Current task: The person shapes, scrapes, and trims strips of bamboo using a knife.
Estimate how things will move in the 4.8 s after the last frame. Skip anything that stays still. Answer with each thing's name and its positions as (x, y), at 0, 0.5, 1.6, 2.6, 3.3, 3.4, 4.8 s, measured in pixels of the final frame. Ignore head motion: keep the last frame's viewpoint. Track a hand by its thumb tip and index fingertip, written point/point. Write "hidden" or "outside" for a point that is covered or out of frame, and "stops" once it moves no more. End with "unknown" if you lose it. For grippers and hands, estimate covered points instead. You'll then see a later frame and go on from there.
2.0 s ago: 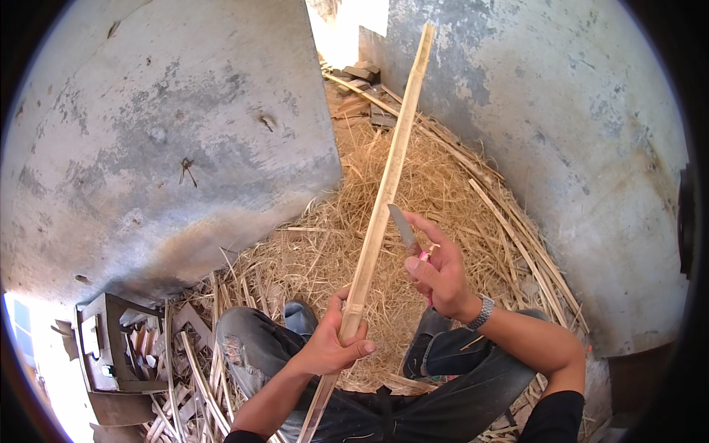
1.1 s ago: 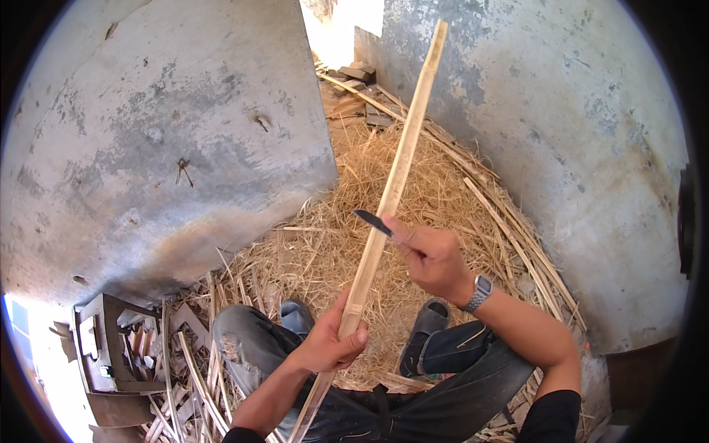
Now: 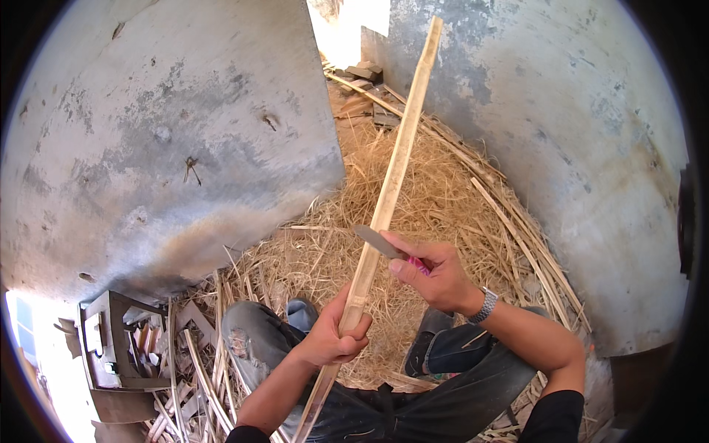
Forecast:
long flat bamboo strip: (377, 233) (361, 234) (371, 234) (370, 235) (351, 236) (348, 239) (420, 255)
small pink-handled knife: (395, 254) (356, 324) (362, 297) (364, 285) (355, 319) (357, 314) (476, 159)
left hand: (360, 345)/(369, 278) (378, 336)/(358, 269) (302, 338)/(363, 281) (296, 325)/(361, 284) (359, 333)/(352, 271) (352, 332)/(351, 271) (363, 314)/(392, 319)
right hand: (392, 270)/(384, 234) (373, 331)/(339, 312) (371, 297)/(351, 278) (372, 291)/(351, 267) (371, 320)/(340, 300) (371, 322)/(342, 298) (480, 172)/(477, 145)

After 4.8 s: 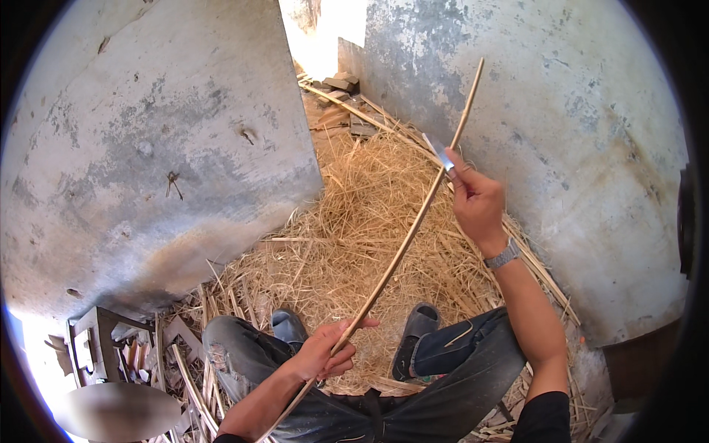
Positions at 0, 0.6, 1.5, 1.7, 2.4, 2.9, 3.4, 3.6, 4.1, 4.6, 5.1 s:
long flat bamboo strip: (397, 260) (367, 253) (355, 248) (349, 248) (402, 259) (409, 273) (400, 266) (406, 263) (325, 236) (152, 276) (319, 317)
small pink-handled knife: (448, 165) (396, 197) (371, 226) (325, 313) (470, 142) (492, 134) (470, 161) (481, 143) (351, 285) (372, 254) (388, 254)
left hand: (345, 319)/(373, 324) (332, 307)/(362, 304) (326, 294)/(357, 285) (327, 291)/(355, 283) (342, 327)/(372, 325) (341, 339)/(370, 338) (339, 332)/(366, 330) (339, 329)/(366, 326) (295, 289)/(330, 284) (128, 271)/(140, 230) (317, 350)/(325, 327)
right hand: (452, 177)/(448, 151) (415, 210)/(397, 188) (383, 252)/(359, 225) (355, 311)/(328, 292) (449, 147)/(466, 124) (494, 141)/(495, 125) (482, 164)/(479, 145) (476, 160)/(471, 141) (370, 287)/(346, 269) (359, 280)/(362, 247) (384, 277)/(390, 258)

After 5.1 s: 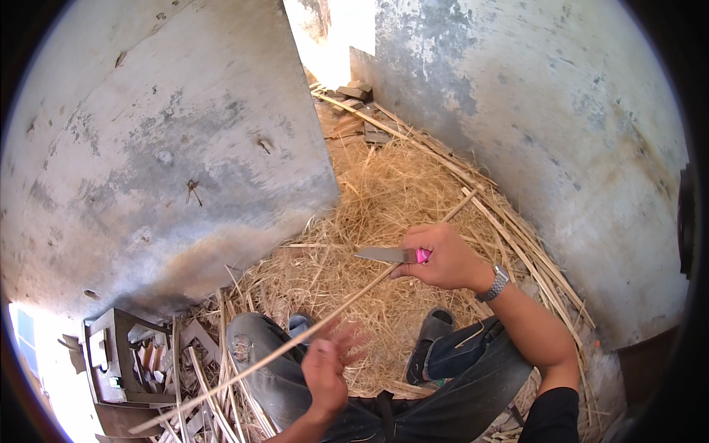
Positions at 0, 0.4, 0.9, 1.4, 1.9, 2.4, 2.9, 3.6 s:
long flat bamboo strip: (332, 316) (337, 331) (335, 337) (339, 331) (354, 314) (354, 304) (350, 319) (333, 357)
small pink-handled knife: (399, 256) (394, 262) (398, 263) (401, 261) (418, 199) (368, 291) (379, 263) (370, 280)
left hand: (330, 348)/(339, 326) (436, 377)/(447, 360) unknown
right hand: (395, 278)/(401, 259) (397, 281)/(405, 268) (400, 282)/(408, 267) (403, 283)/(413, 266) (422, 222)/(422, 200) (372, 297)/(391, 294) (385, 259)/(413, 267) (379, 272)/(405, 275)

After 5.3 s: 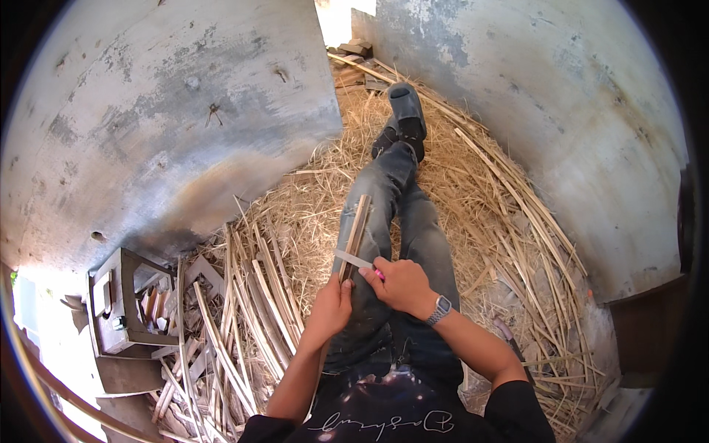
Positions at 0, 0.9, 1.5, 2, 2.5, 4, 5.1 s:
long flat bamboo strip: (331, 316) (353, 329) (361, 316) (362, 318) (366, 309) (360, 329) (331, 328)
small pink-handled knife: (364, 265) (428, 178) (390, 260) (416, 231) (429, 231) (415, 265) (432, 212)
left hand: (348, 283)/(348, 285) (367, 294)/(366, 301) (378, 288)/(370, 289) (378, 294)/(370, 295) (381, 295)/(380, 281) (374, 331)/(376, 305) (326, 341)/(326, 331)
right hand: (365, 270)/(382, 275) (412, 199)/(425, 210) (387, 257)/(404, 265) (406, 239)/(420, 250) (425, 235)/(417, 252) (424, 276)/(426, 271) (436, 214)/(439, 228)

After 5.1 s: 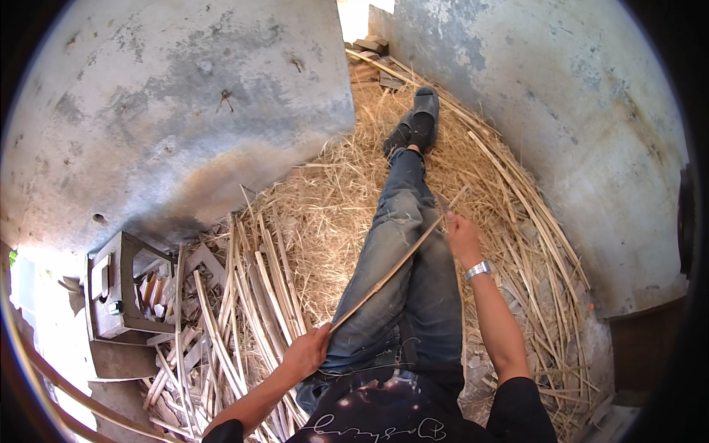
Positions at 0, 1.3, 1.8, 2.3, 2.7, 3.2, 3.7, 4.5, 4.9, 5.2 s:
long flat bamboo strip: (335, 326) (344, 318) (341, 308) (348, 300) (342, 294) (336, 286) stops
small pink-handled knife: (446, 213) (437, 223) (463, 239) (487, 327) stops
large dark machete knife: (524, 354) (524, 354) (524, 354) (524, 354) (524, 354) (528, 356) (528, 359) (561, 336) (564, 356) (565, 373)
left hand: (329, 339)/(329, 328) (334, 336)/(333, 326) (332, 324)/(326, 326) (338, 312)/(334, 322) (335, 314)/(326, 308) (326, 302)/(317, 291) (327, 301)/(317, 287) (325, 297)/(317, 285) (328, 297)/(322, 285) (329, 299)/(323, 289)
right hand: (449, 216)/(451, 230) (423, 235)/(425, 244) (454, 254)/(452, 260) (487, 322)/(492, 322) (503, 354)/(519, 348) (503, 361)/(514, 355) (511, 365)/(517, 361) (547, 350)/(547, 349) (539, 366)/(542, 368) (477, 331)/(484, 329)

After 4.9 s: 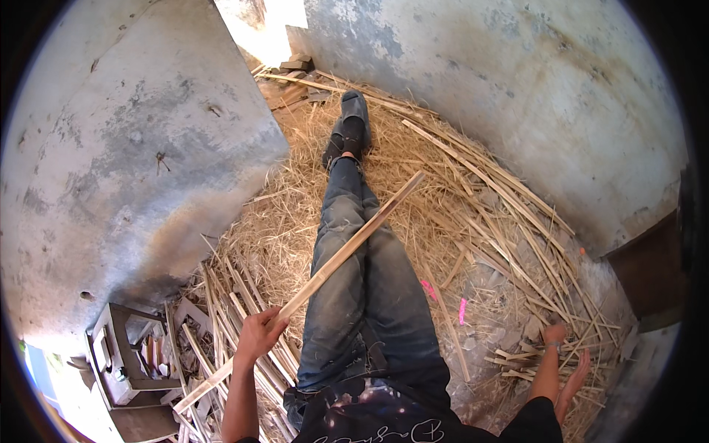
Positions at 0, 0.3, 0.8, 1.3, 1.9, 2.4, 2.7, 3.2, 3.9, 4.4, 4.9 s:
long flat bamboo strip: (299, 299) (296, 303) (305, 302) (309, 306) (310, 312) (311, 308) (308, 315) (312, 276) hidden hidden hidden
small pink-handled knife: (462, 308) (462, 308) (469, 301) (442, 244) (381, 216) (365, 235) (399, 207) (375, 255) (519, 257) (496, 267) (468, 258)
large dark machete knife: (549, 321) (552, 342) (552, 342) (552, 342) (552, 342) hidden hidden hidden hidden hidden hidden
curved bamboo strip: hidden hidden hidden hidden hidden hidden hidden (221, 382) (221, 382) (221, 377) (248, 390)
left hand: (290, 320)/(283, 310) (290, 322)/(285, 313) (297, 323)/(290, 312) (301, 325)/(294, 314) (308, 328)/(297, 316) (307, 327)/(297, 316) (299, 338)/(290, 325) (282, 317)/(271, 302) (275, 422)/(258, 431) (271, 417)/(262, 424) (298, 397)/(304, 400)
right hand: (547, 327)/(551, 328) (467, 313)/(475, 308) (468, 303)/(475, 300) (442, 244)/(442, 245) (383, 230)/(397, 235) (372, 244)/(387, 249) (400, 211)/(413, 225) (391, 256)/(406, 252) (516, 256)/(520, 258) (498, 268)/(502, 270) (470, 262)/(474, 264)

